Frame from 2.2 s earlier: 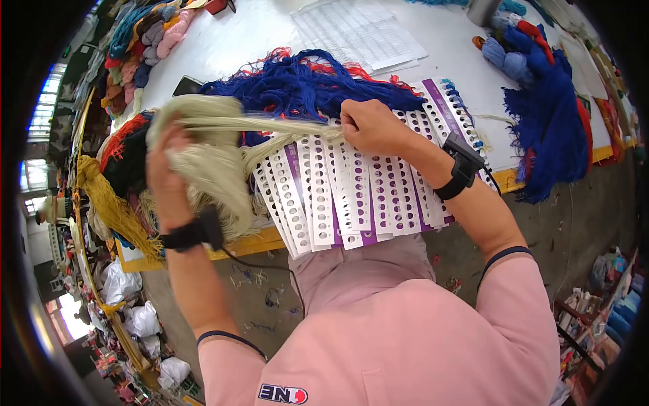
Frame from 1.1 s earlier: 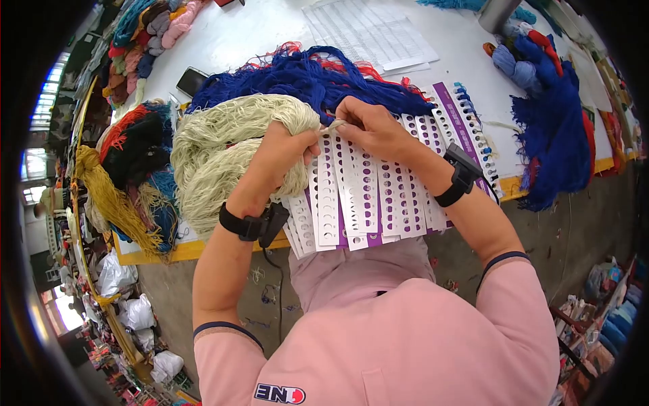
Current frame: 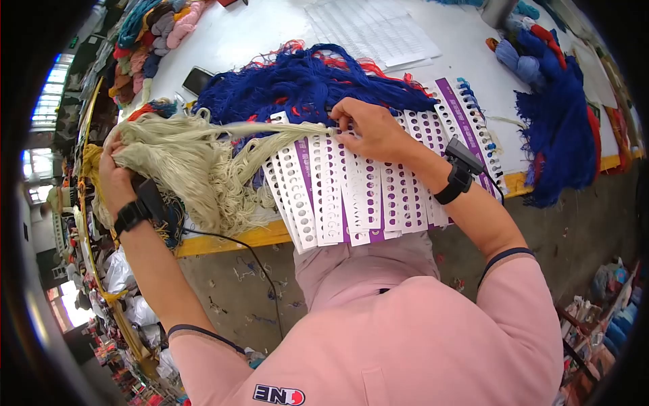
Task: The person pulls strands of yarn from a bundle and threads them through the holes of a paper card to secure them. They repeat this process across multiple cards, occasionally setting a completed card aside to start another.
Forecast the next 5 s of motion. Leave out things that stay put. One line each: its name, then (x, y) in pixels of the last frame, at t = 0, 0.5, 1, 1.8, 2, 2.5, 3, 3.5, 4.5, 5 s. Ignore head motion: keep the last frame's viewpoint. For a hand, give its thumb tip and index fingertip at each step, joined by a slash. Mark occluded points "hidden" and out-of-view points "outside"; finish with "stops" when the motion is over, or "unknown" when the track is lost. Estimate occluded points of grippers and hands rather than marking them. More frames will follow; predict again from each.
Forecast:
pale green yarn bundle: (177, 162) (233, 156) (229, 163) stops
left hand: (123, 130)/(125, 125) (288, 118)/(312, 111) (305, 143)/(305, 128) (306, 150)/(305, 126) (305, 150)/(306, 130) (289, 136)/(302, 124) (304, 152)/(301, 126) (301, 152)/(303, 133) (305, 155)/(306, 137) (309, 159)/(306, 136)
right hand: (342, 134)/(340, 119) (323, 132)/(323, 131) (327, 137)/(328, 145) (319, 142)/(322, 151) (322, 127)/(324, 134) (310, 161)/(316, 164) (323, 149)/(325, 152) (323, 147)/(324, 153) (322, 145)/(320, 148) (319, 141)/(322, 147)

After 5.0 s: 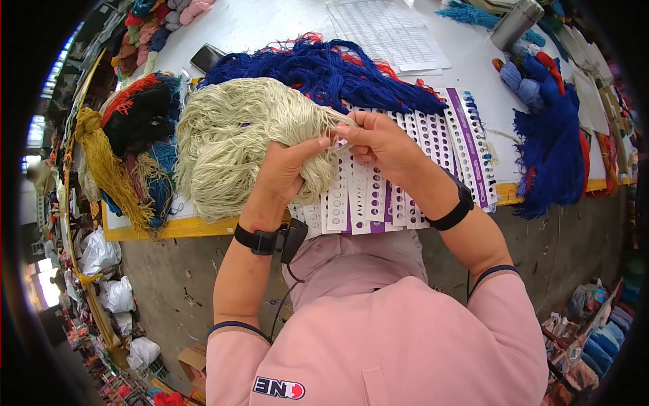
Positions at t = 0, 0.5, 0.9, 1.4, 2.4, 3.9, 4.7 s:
pale green yarn bundle: (246, 135) (247, 135) (246, 142) (193, 157) (252, 110) (268, 102) (206, 118)
set of white and purple punched cards: (375, 185) (375, 185) (375, 185) (375, 185) (390, 178) (383, 178) (380, 180)
left hand: (326, 142)/(324, 120) (329, 143)/(328, 123) (252, 116)/(259, 86) (95, 169)/(95, 165) (363, 120)/(357, 120) (360, 103)/(369, 105) (162, 80)/(168, 69)
right hand: (339, 126)/(339, 132) (334, 131)/(336, 135) (349, 129)/(349, 133) (582, 126)/(584, 138) (382, 111)/(381, 112) (377, 117)/(378, 110) (381, 114)/(385, 116)

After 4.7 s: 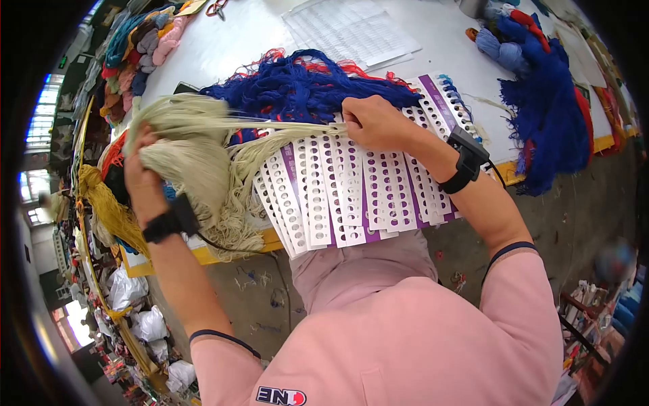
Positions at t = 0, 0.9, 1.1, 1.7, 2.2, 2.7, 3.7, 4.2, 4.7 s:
pale green yarn bundle: (191, 157) (228, 138) (224, 143) (93, 227) (119, 221) (184, 221) (179, 238) (185, 221) (173, 132)
set of white and purple punched cards: (363, 186) (361, 187) (362, 188) (334, 198) (321, 183) (353, 173) (350, 178) (360, 173) (355, 179)
left hand: (142, 134)/(146, 121) (321, 128)/(316, 129) (206, 117)/(201, 125) unknown
right hand: (349, 120)/(354, 120) (338, 126)/(340, 118) (340, 138)/(339, 124) (258, 168)/(247, 175) (195, 135)/(186, 146) (319, 260)/(291, 237) (328, 246)/(316, 205) (346, 244)/(326, 211) (351, 172)/(347, 172)

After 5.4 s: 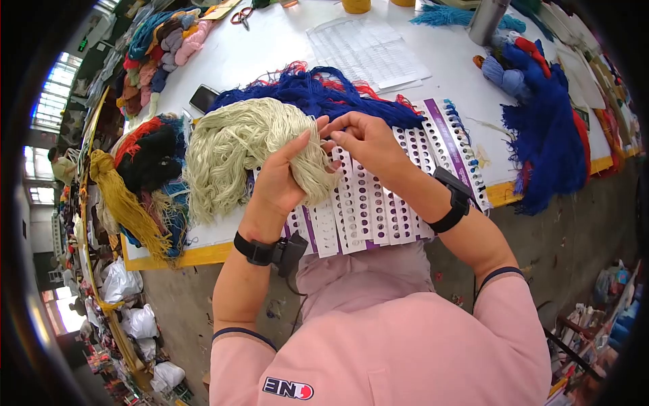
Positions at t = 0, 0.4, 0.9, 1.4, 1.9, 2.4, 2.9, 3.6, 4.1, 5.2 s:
left hand: (303, 132)/(324, 121) (302, 135)/(326, 125) (318, 152)/(321, 131) (323, 158)/(321, 133) (324, 160)/(319, 132) (323, 161)/(322, 136) (322, 162)/(323, 138) (304, 148)/(323, 136) (301, 145)/(323, 136) (293, 144)/(313, 137)
right hand: (331, 140)/(327, 135) (325, 152)/(326, 155) (333, 152)/(334, 158) (341, 146)/(338, 154) (335, 153)/(336, 160) (336, 152)/(335, 161) (337, 156)/(337, 162) (337, 152)/(338, 159) (319, 152)/(318, 151) (321, 163)/(320, 164)

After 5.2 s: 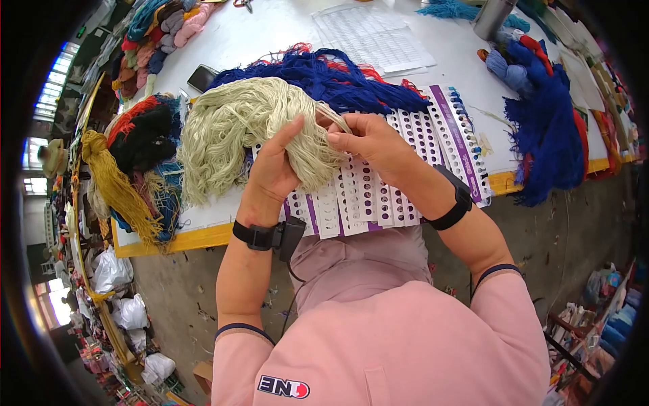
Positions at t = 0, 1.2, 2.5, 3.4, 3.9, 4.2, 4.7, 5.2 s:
pale green yarn bundle: (247, 122) (248, 124) (239, 127) (252, 130) (247, 127) (252, 125) (259, 122) (192, 133)
set of white and purple punched cards: (373, 183) (373, 183) (373, 183) (383, 176) (381, 178) (383, 178) (386, 178) (376, 175)
left hand: (299, 117)/(320, 112) (332, 141)/(326, 119) (295, 86)/(306, 88) (358, 124)/(359, 122) (343, 116)/(340, 122) (347, 109)/(346, 113) (359, 112)/(359, 102) (146, 100)/(152, 93)
right hand: (328, 137)/(326, 139) (334, 129)/(334, 132) (392, 107)/(390, 111) (368, 116)/(374, 117) (375, 117)/(377, 116) (372, 120)/(377, 120) (373, 118)/(377, 131) (372, 126)/(375, 133)

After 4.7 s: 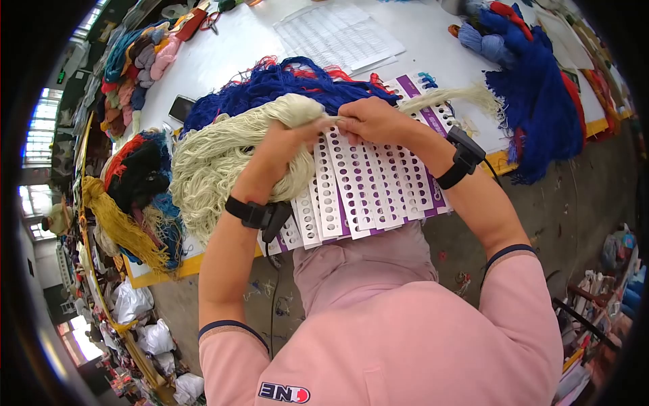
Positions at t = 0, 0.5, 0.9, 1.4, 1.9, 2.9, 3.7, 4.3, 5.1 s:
pale green yarn bundle: (228, 150) (178, 166) (205, 160) (229, 160) (228, 155) (225, 155) (195, 150) (222, 172) (227, 179)
set of white and purple punched cards: (361, 183) (352, 180) (346, 182) (358, 184) (357, 183) (353, 183) (346, 183) (352, 189) (352, 189)
left hand: (323, 121)/(322, 110) (129, 144)/(133, 136) (223, 114)/(236, 104) (320, 132)/(311, 133) (316, 129)/(313, 124) (322, 131)/(318, 119) (150, 114)/(152, 116) (287, 124)/(307, 118) (279, 138)/(297, 129)
right hand: (340, 123)/(348, 134) (342, 131)/(347, 136) (338, 128)/(341, 127) (332, 127)/(332, 124) (331, 127)/(334, 123) (337, 122)/(339, 121) (338, 128)/(336, 119) (302, 136)/(302, 140) (306, 148)/(310, 152)

